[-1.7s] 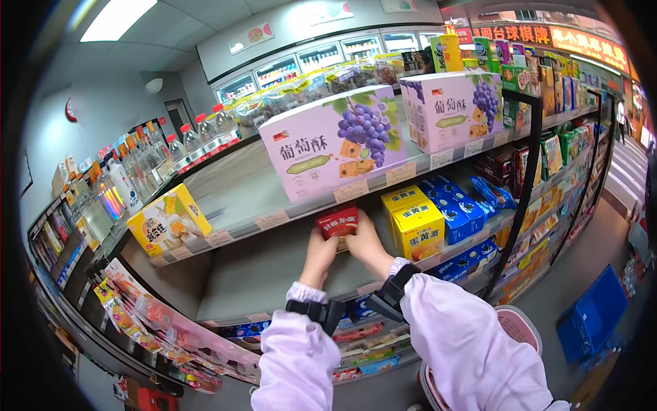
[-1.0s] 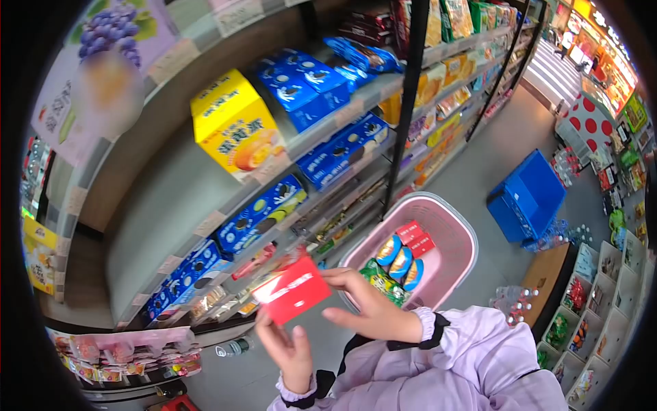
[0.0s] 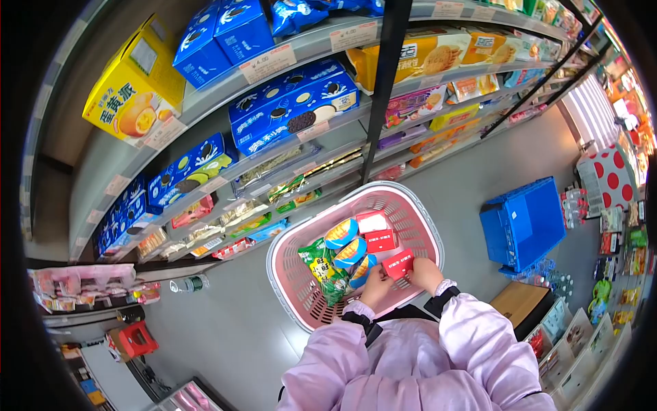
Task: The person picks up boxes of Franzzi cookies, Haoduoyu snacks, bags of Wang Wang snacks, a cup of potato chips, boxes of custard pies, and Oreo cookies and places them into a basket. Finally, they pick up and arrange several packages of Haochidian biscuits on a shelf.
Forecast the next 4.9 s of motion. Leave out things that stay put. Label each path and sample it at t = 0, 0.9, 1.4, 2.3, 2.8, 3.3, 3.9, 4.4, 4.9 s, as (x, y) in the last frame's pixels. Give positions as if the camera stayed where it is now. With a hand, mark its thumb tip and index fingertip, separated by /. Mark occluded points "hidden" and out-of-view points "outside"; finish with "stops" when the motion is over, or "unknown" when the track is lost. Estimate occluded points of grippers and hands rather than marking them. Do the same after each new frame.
pair of yellow custard pie boxes: (135, 90) (135, 90) (135, 90) (135, 90) (106, 78) (57, 152) (314, 267) (321, 276) (318, 271)
left hand: (393, 277)/(388, 265) (388, 274)/(384, 261) (389, 269)/(392, 259) (64, 129)/(92, 104) (71, 98)/(104, 67) (38, 208)/(58, 146) (290, 277)/(300, 263) (295, 261)/(313, 258) (291, 258)/(306, 254)
right hand: (410, 271)/(414, 269) (399, 270)/(405, 272) (385, 274)/(385, 268) (105, 60)/(156, 22) (89, 52)/(119, 34) (50, 150)/(77, 94) (320, 266)/(326, 250) (317, 251)/(317, 252) (316, 250)/(317, 247)

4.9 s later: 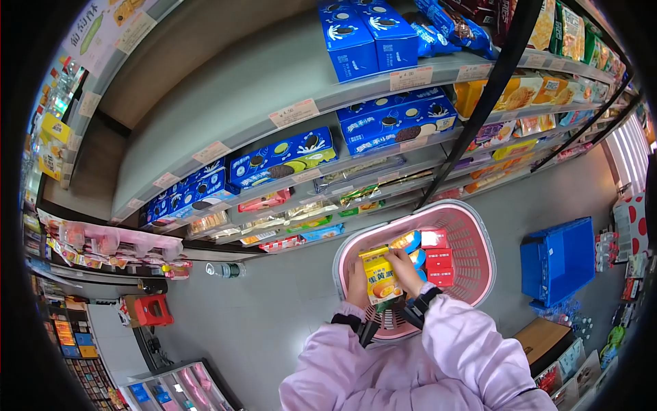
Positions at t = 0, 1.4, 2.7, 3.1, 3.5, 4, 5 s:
pair of blue Oreo boxes: (368, 36) (368, 36) (348, 11) (294, 20) (375, 220) (430, 282) (449, 261)
left hand: (359, 259)/(373, 258) (380, 286)/(384, 284) (324, 35)/(335, 29) (281, 116)/(276, 83) (367, 304)/(350, 249) (415, 314)/(410, 291) (441, 284)/(426, 271)
right hand: (386, 255)/(385, 253) (389, 289)/(397, 279) (364, 19)/(395, 14) (346, 104)/(387, 57) (413, 309)/(453, 270) (438, 322)/(452, 310) (458, 289)/(468, 273)

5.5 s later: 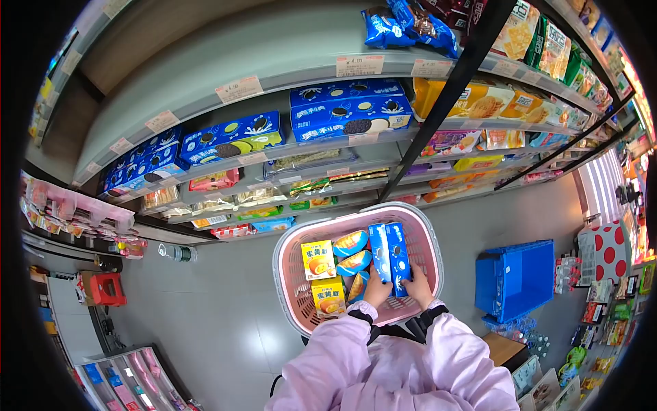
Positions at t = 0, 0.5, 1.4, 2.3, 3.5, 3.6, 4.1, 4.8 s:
bunch of blue snack packets: (408, 28) (408, 28) (393, 24) outside (336, 281) (328, 274) (313, 258) (316, 262)
left hand: (389, 282)/(374, 263) (388, 292)/(384, 279) (388, 1)/(384, 24) outside (330, 277)/(334, 275) (322, 272)/(326, 270) (311, 264)/(309, 256) (312, 277)/(305, 264)
right hand: (402, 281)/(409, 262) (396, 290)/(397, 272) (396, 11)/(431, 11) outside (337, 278)/(351, 262) (328, 273)/(341, 258) (313, 263)/(329, 247) (326, 286)/(331, 262)

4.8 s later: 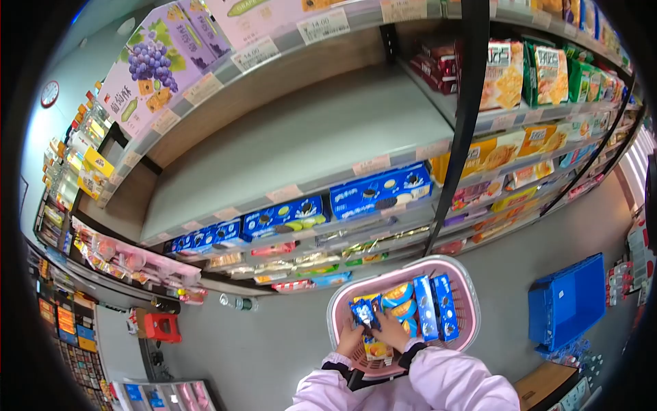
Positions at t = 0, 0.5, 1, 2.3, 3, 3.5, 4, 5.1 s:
left hand: (361, 326)/(356, 315) (389, 369)/(390, 351) (338, 397)/(347, 384) (507, 406)/(513, 386) unknown
right hand: (372, 333)/(378, 313) (404, 378)/(403, 366) outside/(376, 395) outside unknown

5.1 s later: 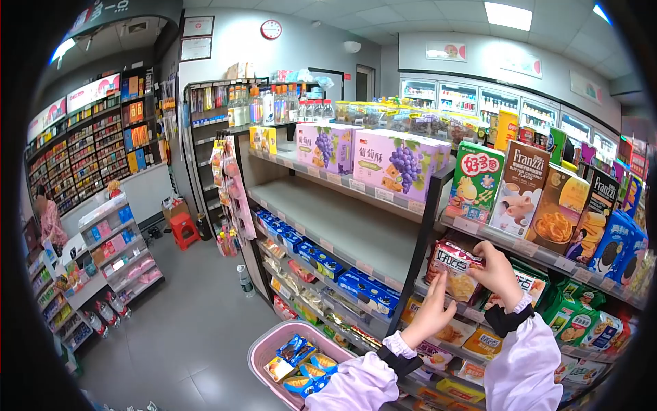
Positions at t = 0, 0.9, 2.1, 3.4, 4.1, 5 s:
red Haochidian biscuit packs: (455, 271) outside outside (222, 266) (251, 213) (277, 190)
left hand: (453, 302)/(443, 272) (367, 407)/(388, 388) outside (202, 255)/(209, 253) (234, 204)/(238, 201) (258, 182)/(263, 175)
right hand: (471, 271)/(479, 251) outside/(408, 405) outside (222, 273)/(232, 271) (237, 215)/(254, 209) (265, 194)/(280, 188)

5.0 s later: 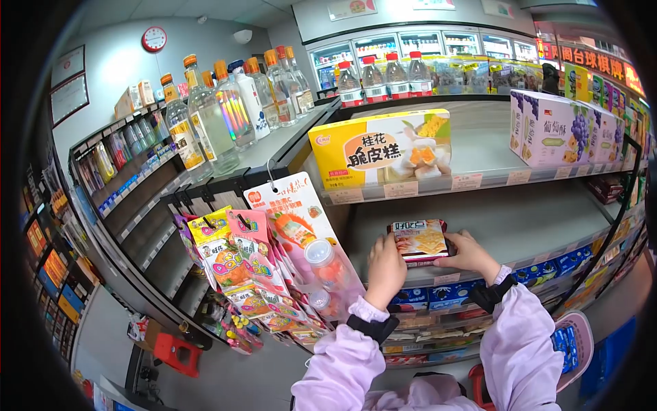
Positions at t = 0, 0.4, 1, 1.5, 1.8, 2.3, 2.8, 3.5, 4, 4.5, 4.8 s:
red Haochidian biscuit packs: (419, 240) (393, 234) (381, 234) stops
left hand: (395, 254)/(391, 234) (392, 266)/(389, 248) (408, 275)/(401, 250) (473, 367)/(484, 355) (517, 400)/(526, 388) unknown
right hand: (436, 262)/(444, 235) (413, 252)/(417, 231) (424, 272)/(427, 244) (506, 372)/(510, 359) outside/(546, 401) unknown

